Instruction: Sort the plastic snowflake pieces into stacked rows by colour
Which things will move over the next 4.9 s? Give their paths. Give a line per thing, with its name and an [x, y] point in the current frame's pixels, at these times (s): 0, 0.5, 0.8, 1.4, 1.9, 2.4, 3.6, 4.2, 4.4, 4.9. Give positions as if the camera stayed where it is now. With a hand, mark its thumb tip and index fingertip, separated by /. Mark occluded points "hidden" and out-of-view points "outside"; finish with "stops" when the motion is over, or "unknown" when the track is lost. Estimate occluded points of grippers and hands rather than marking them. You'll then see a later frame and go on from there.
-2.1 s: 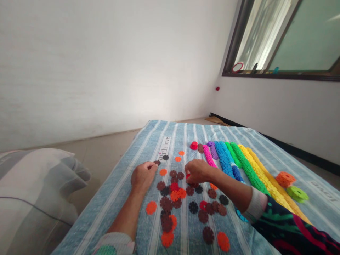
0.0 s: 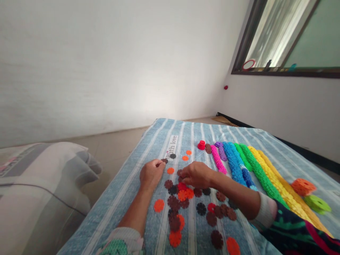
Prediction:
red snowflake piece: [182, 187] [182, 187] [182, 187] [184, 186] [202, 142] stops
right hand: [184, 181]/[183, 182] [181, 193]/[184, 189] [194, 187]/[195, 188] [184, 190]/[184, 184] [207, 142]/[205, 139] [203, 145]/[201, 139] [204, 147]/[199, 143] [203, 147]/[198, 142] [201, 141]/[199, 136] [199, 182]/[195, 177]

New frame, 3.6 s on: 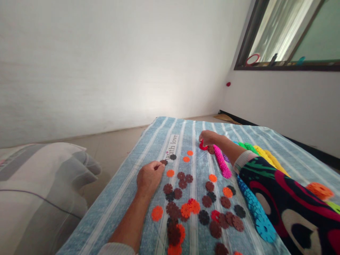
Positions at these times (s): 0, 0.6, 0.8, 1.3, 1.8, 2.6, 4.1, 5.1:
red snowflake piece: [192, 202] [192, 202] [192, 202] [192, 202] [192, 202] [192, 202] [205, 142] [206, 142]
right hand: [206, 147]/[201, 143] [205, 147]/[200, 141] [203, 140]/[201, 136] [202, 186]/[197, 180] [211, 226]/[212, 224] [203, 224]/[208, 230] [211, 144]/[207, 141] [216, 254]/outside

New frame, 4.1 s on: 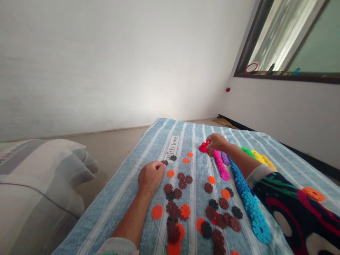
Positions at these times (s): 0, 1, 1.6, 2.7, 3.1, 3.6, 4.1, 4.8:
orange snowflake piece: [157, 212] [157, 212] [157, 212] [157, 212] [157, 212] [157, 212] [157, 214] [186, 209]
left hand: [163, 165]/[164, 168] [164, 164]/[163, 166] [164, 165]/[163, 167] [163, 191]/[164, 189] [165, 194]/[166, 193] [163, 205]/[164, 207] [157, 225]/[164, 220] [186, 211]/[190, 213]
right hand: [211, 146]/[207, 144] [215, 252]/outside outside outside outside outside outside outside

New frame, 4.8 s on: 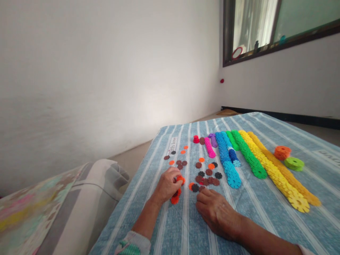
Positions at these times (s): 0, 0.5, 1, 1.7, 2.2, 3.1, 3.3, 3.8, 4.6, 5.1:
orange snowflake piece: [180, 179] [181, 180] [184, 172] [201, 157] [207, 157] [211, 163] [212, 163] [196, 149] [195, 149] [196, 141]
orange snowflake piece: [183, 181] [183, 181] [184, 173] [200, 157] [205, 157] [210, 163] [211, 163] [195, 149] [194, 150] [194, 142]
orange snowflake piece: [201, 160] [201, 160] [201, 160] [201, 158] [206, 158] [211, 163] [211, 163] [195, 149] [194, 150] [195, 142]
orange snowflake piece: [211, 166] [211, 166] [211, 166] [211, 166] [211, 166] [211, 164] [211, 164] [196, 150] [194, 150] [195, 142]
left hand: [179, 180]/[182, 181] [182, 182]/[185, 184] [185, 175]/[187, 173] [200, 160]/[202, 158] [206, 161]/[208, 159] [210, 166]/[208, 165] [210, 167]/[208, 164] [197, 151]/[194, 150] [194, 154]/[193, 153] [194, 145]/[194, 145]
right hand: [199, 209]/[203, 216] [199, 209]/[202, 215] [199, 210]/[201, 214] [197, 210]/[197, 210] [197, 209]/[198, 209] [197, 209]/[198, 208] [196, 209]/[198, 209] [188, 205]/[197, 207] [185, 197]/[194, 204] unknown

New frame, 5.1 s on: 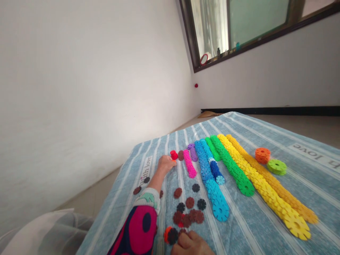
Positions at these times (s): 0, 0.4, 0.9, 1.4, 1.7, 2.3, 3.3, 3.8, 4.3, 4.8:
orange snowflake piece: [168, 234] [168, 234] [168, 234] [168, 234] [168, 234] [168, 234] [170, 236] [180, 243] outside outside
left hand: [175, 165]/[174, 165] [175, 166]/[175, 164] [176, 166]/[173, 162] [176, 166]/[174, 165] [169, 168]/[167, 166] [154, 220]/[155, 222] [172, 243]/[169, 242] [179, 243]/[178, 244] outside outside/[210, 253]

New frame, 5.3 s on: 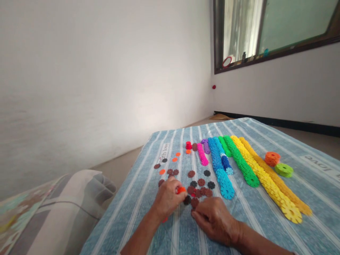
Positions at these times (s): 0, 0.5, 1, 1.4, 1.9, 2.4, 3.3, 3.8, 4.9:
orange snowflake piece: [175, 159] [175, 159] [175, 158] [177, 155] [178, 152] [180, 152] [189, 148] [188, 151] [188, 151]
orange snowflake piece: [178, 154] [178, 154] [178, 154] [178, 154] [179, 152] [180, 152] [189, 148] [188, 151] [188, 151]
left hand: [183, 192]/[181, 195] [176, 159]/[173, 161] [175, 162]/[174, 158] [175, 160]/[175, 160] [180, 156]/[178, 154] [180, 155]/[179, 154] [189, 152]/[187, 152] [181, 153]/[179, 150] [157, 177]/[159, 177]
right hand: [195, 211]/[201, 223] [190, 223]/[195, 226] [187, 227]/[194, 227] [187, 226]/[194, 226] [185, 223]/[195, 227] [185, 223]/[196, 226] [182, 223]/[195, 225] [184, 223]/[195, 224] [193, 219]/[201, 229]

